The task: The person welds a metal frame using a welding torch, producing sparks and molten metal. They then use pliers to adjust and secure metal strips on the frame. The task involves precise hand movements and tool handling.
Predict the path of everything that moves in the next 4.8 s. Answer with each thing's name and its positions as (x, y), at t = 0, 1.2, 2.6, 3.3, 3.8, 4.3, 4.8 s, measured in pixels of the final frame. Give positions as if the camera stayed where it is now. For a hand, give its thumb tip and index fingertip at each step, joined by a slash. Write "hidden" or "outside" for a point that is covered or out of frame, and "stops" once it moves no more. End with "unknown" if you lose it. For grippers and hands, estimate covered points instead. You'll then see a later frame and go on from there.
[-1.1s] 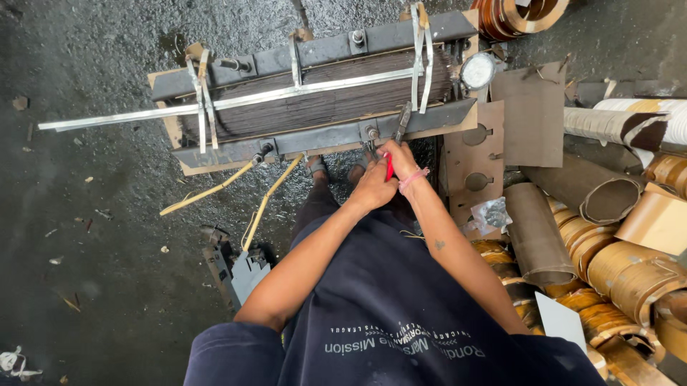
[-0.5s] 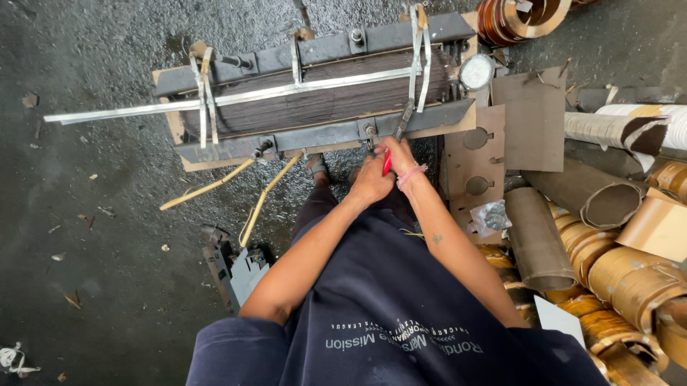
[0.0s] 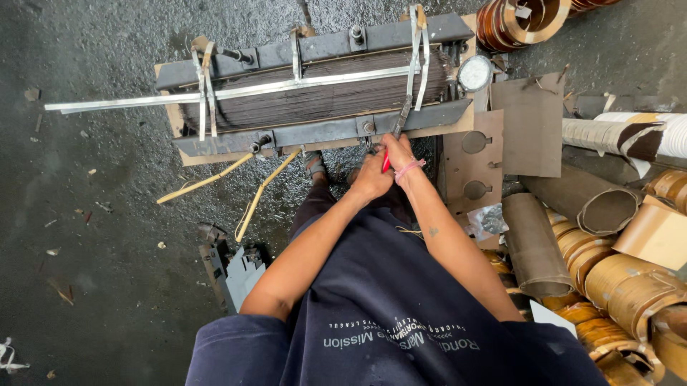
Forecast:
red-handled pliers: (395, 135) (396, 138) (435, 72) (448, 80) (451, 73) (459, 63) (467, 69)
pair of silver metal lead strips: (419, 64) (422, 60) (424, 44) (424, 55) (425, 54) (427, 47) (432, 50)
left hand: (391, 168)/(387, 145) (392, 173)/(389, 148) (434, 94)/(436, 109) (480, 84)/(486, 80) (491, 76)/(487, 69) (505, 67)/(502, 54) (505, 77)/(503, 64)
right hand: (380, 131)/(383, 130) (382, 128)/(384, 133) (458, 83)/(483, 79) (478, 86)/(480, 90) (489, 83)/(494, 91) (493, 77)/(488, 70) (487, 92)/(491, 92)

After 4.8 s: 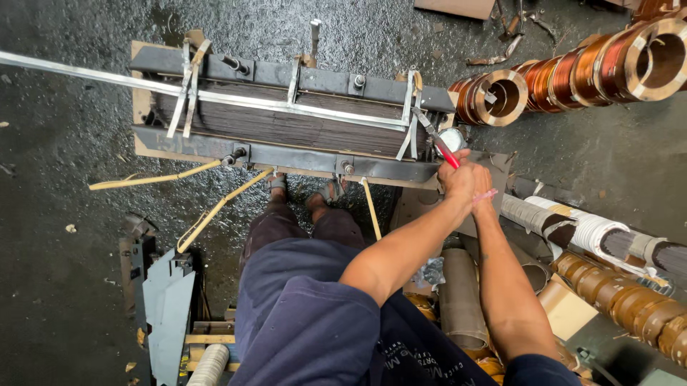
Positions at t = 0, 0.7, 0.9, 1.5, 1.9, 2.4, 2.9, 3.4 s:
red-handled pliers: (439, 142) (462, 100) (474, 135) (453, 125) (452, 117) (448, 121) (431, 122) (426, 120)
pair of silver metal lead strips: (413, 116) (434, 90) (438, 87) (438, 87) (438, 87) (440, 89) (430, 87) (426, 89)
left hand: (469, 159)/(469, 146) (518, 96)/(515, 95) (487, 169)/(487, 167) (462, 167)/(463, 166) (460, 141)/(466, 157) (449, 143)/(454, 156) (418, 149)/(414, 169) (417, 150)/(413, 170)
right hand: (452, 166)/(455, 166) (478, 146)/(485, 121) (492, 144)/(471, 164) (483, 130)/(490, 157) (488, 118)/(490, 145) (475, 137)/(462, 164) (455, 146)/(440, 174) (448, 150)/(430, 180)

